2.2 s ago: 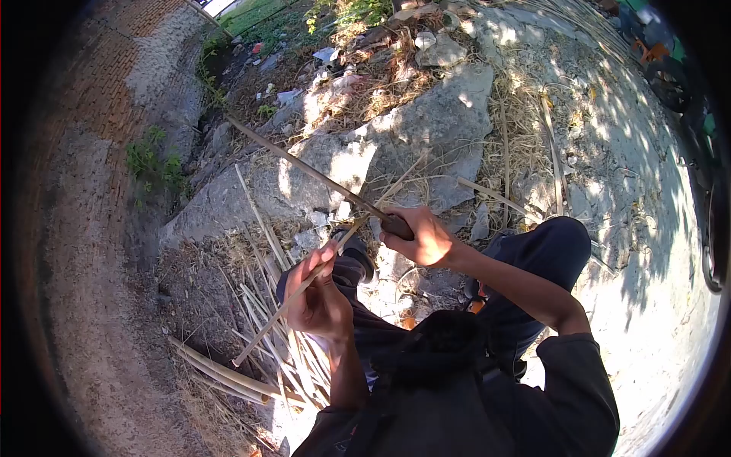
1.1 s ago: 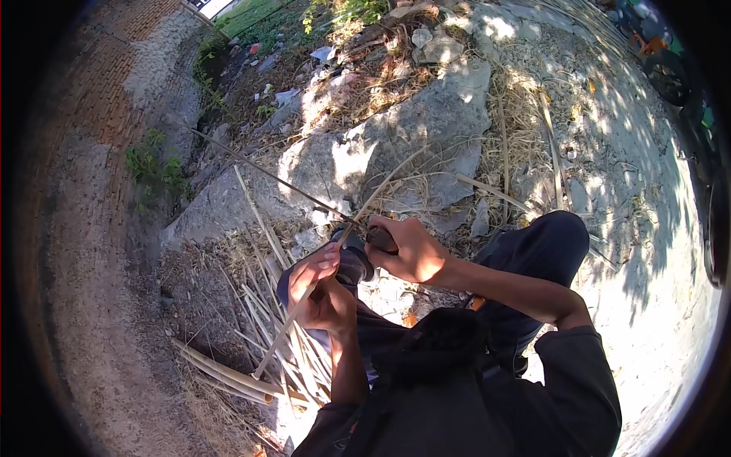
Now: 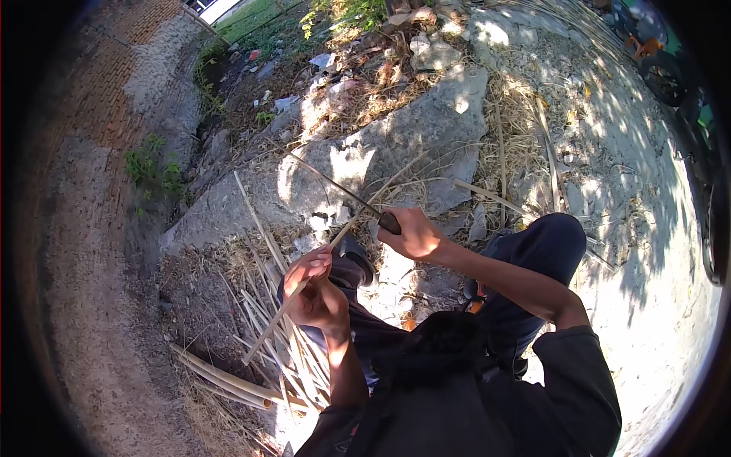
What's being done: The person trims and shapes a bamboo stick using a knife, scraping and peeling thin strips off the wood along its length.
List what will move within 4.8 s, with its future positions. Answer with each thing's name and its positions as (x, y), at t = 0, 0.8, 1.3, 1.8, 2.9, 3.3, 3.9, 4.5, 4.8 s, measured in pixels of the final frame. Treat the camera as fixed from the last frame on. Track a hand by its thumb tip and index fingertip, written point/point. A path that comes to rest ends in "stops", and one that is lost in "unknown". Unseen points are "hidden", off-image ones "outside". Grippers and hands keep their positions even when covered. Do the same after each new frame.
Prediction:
thin bamboo stick: (332, 246) (322, 247) (330, 246) (325, 242) (275, 163) (303, 109) (316, 115) (316, 128) (319, 129)
long knife with wooden handle: (347, 192) (353, 182) (348, 195) (361, 169) (391, 120) (352, 110) (366, 128) (326, 119) (328, 115)
left hand: (320, 260)/(310, 264) (302, 261)/(294, 260) (313, 255)/(304, 261) (304, 254)/(291, 256) (250, 159)/(247, 160) (287, 93)/(278, 95) (255, 75)/(295, 93) (234, 107)/(283, 119) (233, 110)/(282, 117)
right hand: (380, 235)/(388, 225) (384, 230)/(389, 217) (383, 239)/(385, 222) (390, 216)/(401, 218) (404, 163)/(414, 172) (359, 162)/(367, 168) (364, 167)/(370, 178) (345, 178)/(356, 176) (349, 172)/(358, 172)

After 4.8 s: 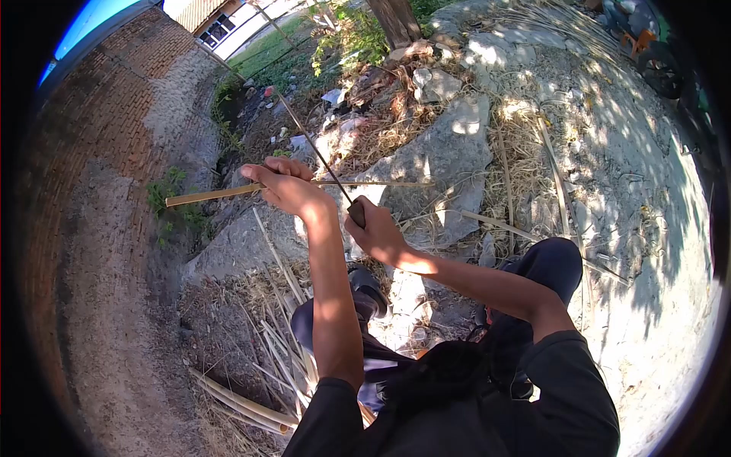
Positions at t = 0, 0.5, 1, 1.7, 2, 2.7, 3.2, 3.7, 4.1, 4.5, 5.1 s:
thin bamboo stick: (313, 184) (315, 187) (313, 187) (316, 191) (311, 193) (312, 192) (308, 197) (306, 201) stops
long knife with wooden handle: (326, 166) (342, 167) (340, 166) (318, 173) (315, 173) (335, 181) (336, 182) (346, 195) (353, 191) (385, 193) (420, 198)
left hand: (240, 172)/(281, 175) (236, 181)/(278, 177) (241, 179)/(283, 184) (252, 169)/(285, 201) (247, 175)/(283, 202) (248, 171)/(282, 199) (243, 181)/(278, 207) (244, 185)/(276, 211) (245, 184)/(277, 212) stops
right hand: (347, 217)/(356, 216) (352, 223)/(361, 219) (352, 219)/(361, 217) (349, 221)/(365, 222) (346, 222)/(359, 222) (360, 219)/(374, 217) (363, 223)/(381, 221) (368, 227)/(382, 224) (376, 222)/(384, 218) (396, 216)/(406, 213) (423, 219)/(431, 219)

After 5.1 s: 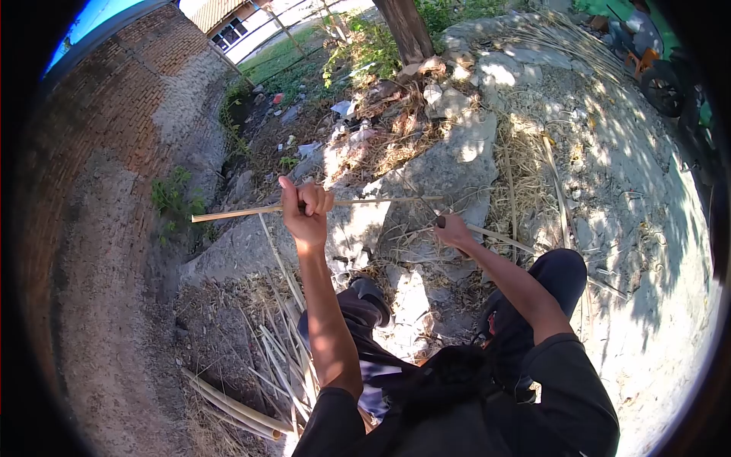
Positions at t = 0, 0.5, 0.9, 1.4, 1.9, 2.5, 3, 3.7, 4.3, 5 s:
thin bamboo stick: (331, 203) (324, 202) (332, 210) (335, 191) (336, 197) (330, 204) (327, 202) (304, 217) (300, 226) (303, 232)
long knife with wooden handle: (431, 209) (418, 160) (348, 165) (374, 151) (382, 146) (365, 202) (387, 209) (388, 224) (393, 228) (395, 230)
left hand: (276, 179)/(303, 214) (267, 183)/(297, 209) (267, 171)/(298, 202) (363, 206)/(358, 195) (359, 207)/(360, 204) (358, 214)/(358, 210) (354, 208)/(353, 211) (333, 224)/(335, 226) (327, 229)/(330, 231) (336, 225)/(338, 219)
right hand: (433, 229)/(440, 229) (411, 203)/(425, 202) (361, 223)/(369, 217) (370, 213)/(381, 206) (381, 211)/(393, 203) (390, 254)/(403, 256) (403, 246)/(411, 251) (410, 258)/(419, 258) (416, 258)/(423, 257) (419, 259)/(428, 258)

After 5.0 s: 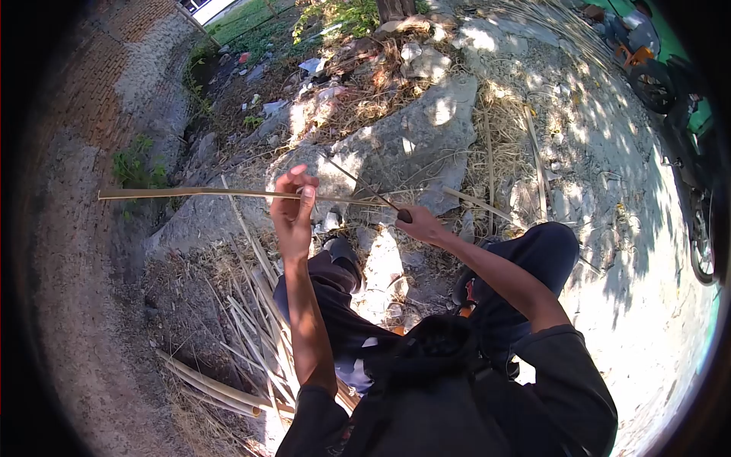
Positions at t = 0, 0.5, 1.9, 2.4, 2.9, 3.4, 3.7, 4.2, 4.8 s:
thin bamboo stick: (271, 194) (270, 212) stops
long knife with wooden handle: (371, 191) (367, 195) (383, 200) (373, 199) (411, 209) (382, 197) (384, 201) (387, 202) (392, 203)
left hand: (311, 185)/(312, 178) (277, 186)/(312, 212) (284, 191)/(316, 218) (284, 187)/(310, 217) (284, 184)/(311, 211) (285, 184)/(310, 210) stops
right hand: (397, 222)/(407, 222) (393, 237)/(403, 230) (411, 232)/(416, 225) (409, 230)/(413, 222) (434, 239)/(437, 233) (408, 230)/(412, 223) (410, 231)/(413, 223) (414, 230)/(418, 224) (417, 230)/(421, 222)

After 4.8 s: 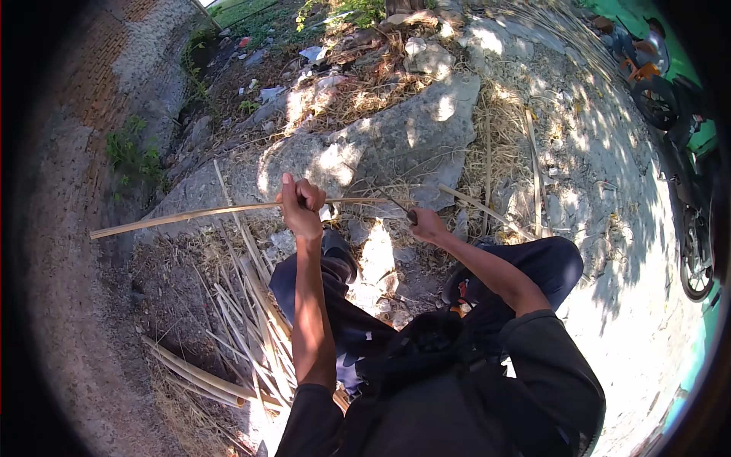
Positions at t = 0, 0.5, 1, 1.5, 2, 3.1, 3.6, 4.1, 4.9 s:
long knife with wooden handle: (388, 198) (390, 195) (410, 207) (362, 190) (418, 211) (409, 212) (440, 223) (446, 223) (442, 208)
left hand: (280, 176)/(302, 206) (291, 166)/(311, 199) (280, 177)/(302, 209) (283, 174)/(304, 205) (281, 176)/(302, 206) (280, 171)/(299, 202) (279, 172)/(298, 202) (271, 176)/(294, 202) (259, 183)/(290, 186)
right hand: (412, 226)/(416, 219) (410, 227)/(416, 220) (424, 228)/(425, 221) (397, 227)/(398, 217) (433, 234)/(433, 228) (427, 243)/(432, 237) (451, 247)/(451, 245) (462, 238)/(465, 236) (445, 224)/(451, 226)

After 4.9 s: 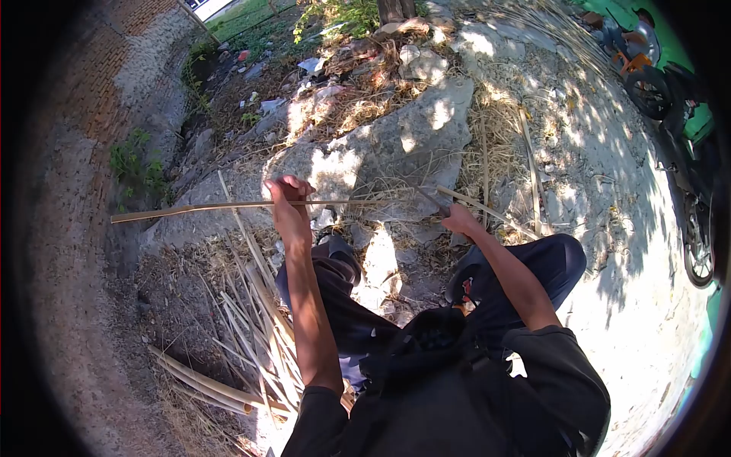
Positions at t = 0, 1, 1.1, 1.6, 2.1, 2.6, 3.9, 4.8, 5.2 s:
long knife with wooden handle: (440, 207) (338, 191) (339, 194) (343, 196) (362, 194) (374, 198) (368, 199) (393, 203) (439, 218)
left hand: (264, 182)/(293, 185) (279, 181)/(311, 202) (281, 182)/(312, 203) (289, 180)/(313, 208) (291, 178)/(312, 207) (292, 176)/(311, 206) (291, 172)/(309, 199) (289, 175)/(306, 203) (284, 176)/(301, 203)
right hand: (443, 222)/(450, 224) (372, 226)/(380, 217) (374, 225)/(381, 215) (381, 229)/(385, 220) (391, 225)/(397, 221) (408, 226)/(410, 221) (399, 227)/(404, 221) (417, 230)/(426, 229) (447, 239)/(453, 242)

